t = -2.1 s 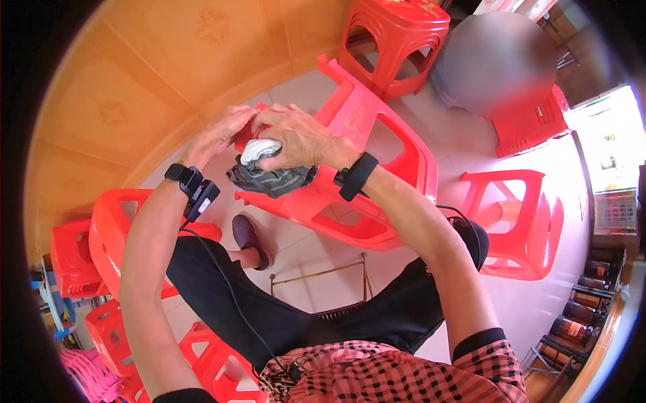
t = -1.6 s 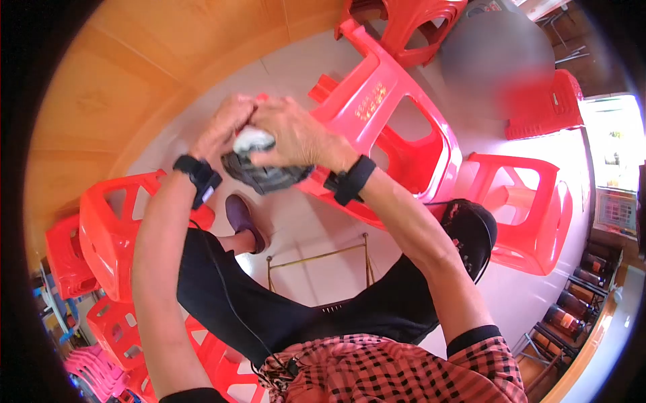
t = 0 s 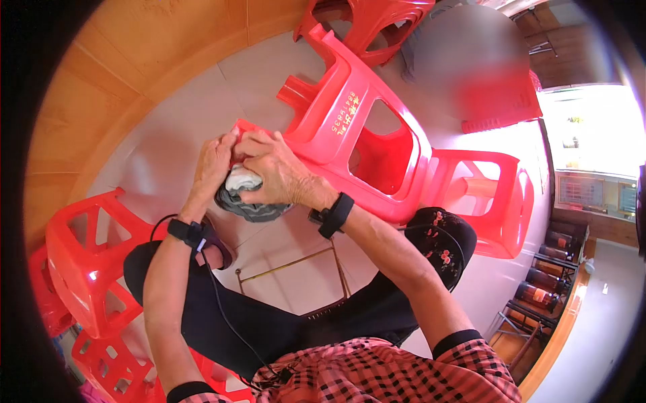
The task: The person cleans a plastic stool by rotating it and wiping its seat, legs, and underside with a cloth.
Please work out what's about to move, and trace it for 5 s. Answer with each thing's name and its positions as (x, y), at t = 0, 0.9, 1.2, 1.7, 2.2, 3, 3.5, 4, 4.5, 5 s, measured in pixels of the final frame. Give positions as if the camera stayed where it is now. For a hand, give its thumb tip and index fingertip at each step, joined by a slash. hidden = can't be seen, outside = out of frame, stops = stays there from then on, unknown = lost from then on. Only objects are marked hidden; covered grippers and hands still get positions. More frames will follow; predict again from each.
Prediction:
red plastic stool: (343, 149) (333, 138) (326, 144) (298, 165) (306, 162) (306, 144) (310, 134) (328, 137) (333, 132) (337, 132)
grey striped cloth: (248, 195) (358, 166) (363, 171) (336, 172) (385, 129) (345, 131) (216, 169) (227, 176) (228, 176) (232, 185)
left hand: (235, 125)/(238, 143) (243, 83)/(246, 91) (234, 86)/(238, 93) (169, 93)/(174, 98) (210, 123)/(218, 122) (229, 75)/(225, 60) (200, 102)/(207, 112) (214, 110)/(215, 121) (218, 107)/(220, 109) (222, 112)/(221, 112)
right hand: (249, 189)/(248, 169) (372, 155)/(372, 128) (380, 159)/(373, 145) (342, 167)/(348, 155) (382, 108)/(365, 99) (364, 113)/(353, 118) (210, 159)/(203, 141) (219, 165)/(219, 146) (217, 162)/(220, 141) (238, 181)/(229, 161)

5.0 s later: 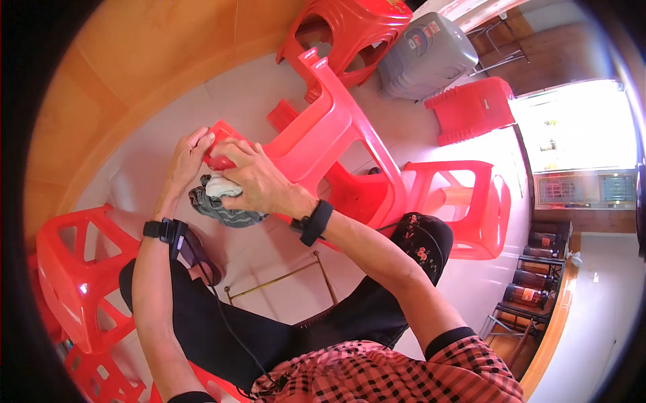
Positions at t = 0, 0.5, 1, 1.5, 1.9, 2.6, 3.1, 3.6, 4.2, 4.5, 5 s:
red plastic stool: (318, 151) (331, 155) (326, 154) (307, 156) (291, 155) (338, 200) (289, 190) (289, 163) (217, 162) (238, 166) (330, 155)
grey striped cloth: (224, 200) (289, 203) (313, 198) (341, 167) (339, 164) (384, 194) (380, 198) (260, 258) (282, 257) (285, 259) (330, 247)
left hand: (213, 133)/(210, 133) (210, 127)/(207, 128) (220, 126)/(220, 135) (245, 89)/(249, 99) (217, 91)/(222, 90) (285, 171)/(254, 210) (274, 136)/(255, 174) (253, 149)/(267, 173) (296, 158)/(273, 191) (349, 156)/(308, 185) (441, 98)/(421, 118)
right hand: (230, 197)/(222, 178) (303, 204)/(300, 184) (330, 186)/(330, 177) (362, 147)/(347, 150) (358, 144)/(342, 151) (387, 176)/(399, 174) (404, 195)/(384, 136) (268, 261)/(240, 222) (297, 259)/(285, 236) (292, 264)/(282, 247) (331, 240)/(330, 226)

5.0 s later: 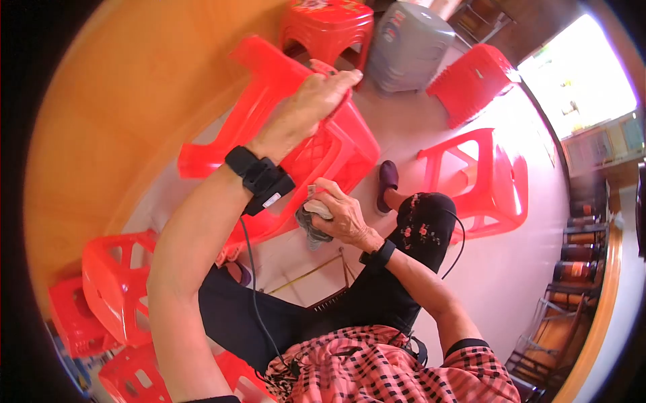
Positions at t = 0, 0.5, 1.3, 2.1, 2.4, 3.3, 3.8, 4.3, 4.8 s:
red plastic stool: (288, 141) (320, 122) (326, 151) (314, 165) (315, 164) (325, 174) (326, 174) (341, 172) (352, 168)
grey striped cloth: (315, 220) (340, 192) (329, 223) (327, 247) (345, 241) (358, 234) (358, 235) stops
left hand: (355, 70)/(349, 92) (344, 162)/(325, 160) (261, 207)/(265, 205) (305, 232)/(309, 207) (314, 221)/(320, 204) (347, 223)/(351, 219) (349, 223)/(350, 218) (421, 197)/(412, 191) (407, 207)/(399, 205)
right hand: (316, 214)/(311, 201) (341, 183)/(339, 170) (335, 208)/(333, 203) (329, 228)/(323, 229) (367, 222)/(357, 222) (357, 221)/(366, 218) (355, 221)/(363, 217) (350, 212)/(355, 210) (333, 216)/(347, 206)

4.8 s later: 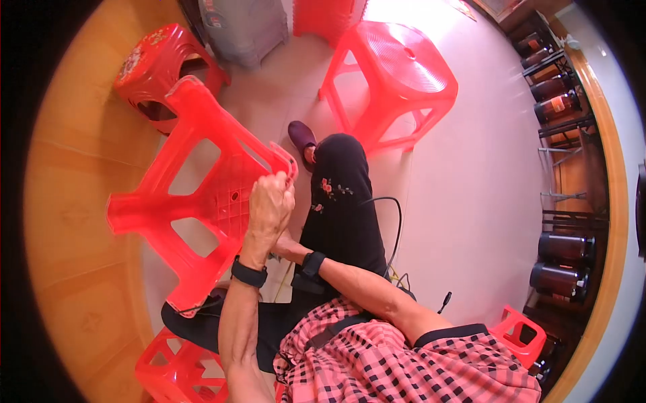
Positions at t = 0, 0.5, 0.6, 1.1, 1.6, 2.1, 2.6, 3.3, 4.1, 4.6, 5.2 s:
red plastic stool: (210, 191) (196, 200) (197, 201) (200, 195) (207, 187) (204, 189) (204, 186) (196, 196) (191, 212) (176, 229) (179, 219)
grey striped cloth: (284, 227) (283, 229) (289, 223) (272, 192) (269, 173) (264, 173) (261, 162) (259, 174) (261, 177) (225, 158) (232, 167)
left hand: (289, 180)/(280, 183) (248, 247)/(244, 241) (249, 259)/(244, 252) (272, 228)/(256, 230) (266, 222)/(261, 219) (262, 225)/(255, 224) (262, 228)/(254, 224) (251, 245)/(243, 244) (246, 290)/(237, 282) (206, 323)/(187, 295) (227, 192)/(218, 200)
right hand: (250, 226)/(257, 207) (278, 219)/(278, 216) (284, 214)/(283, 211) (258, 178)/(263, 179) (258, 167)/(269, 170) (254, 163)/(263, 167) (250, 152)/(260, 156) (245, 159)/(255, 163) (258, 155)/(260, 158) (217, 159)/(225, 149) (218, 168)/(234, 156)

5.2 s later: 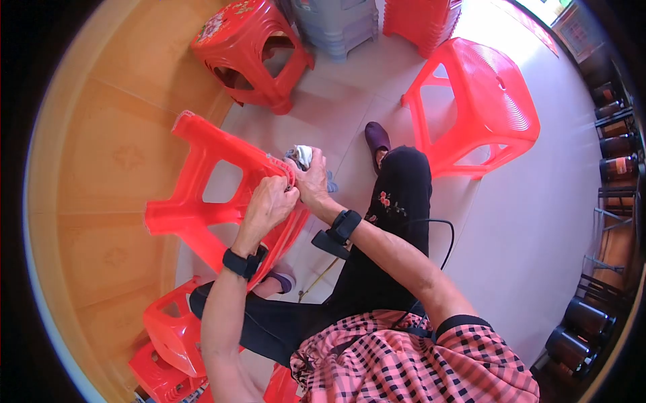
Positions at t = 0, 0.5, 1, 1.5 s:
red plastic stool: (234, 199) (223, 207) stops
grey striped cloth: (302, 159) (283, 178) (288, 175) (281, 176)
left hand: (291, 186)/(280, 191) (281, 217)/(271, 221) (283, 174)/(280, 201) (278, 180)/(278, 200)
right hand: (287, 158)/(305, 148) (277, 180)/(285, 165) (280, 179)/(290, 165) (276, 178)/(282, 163)

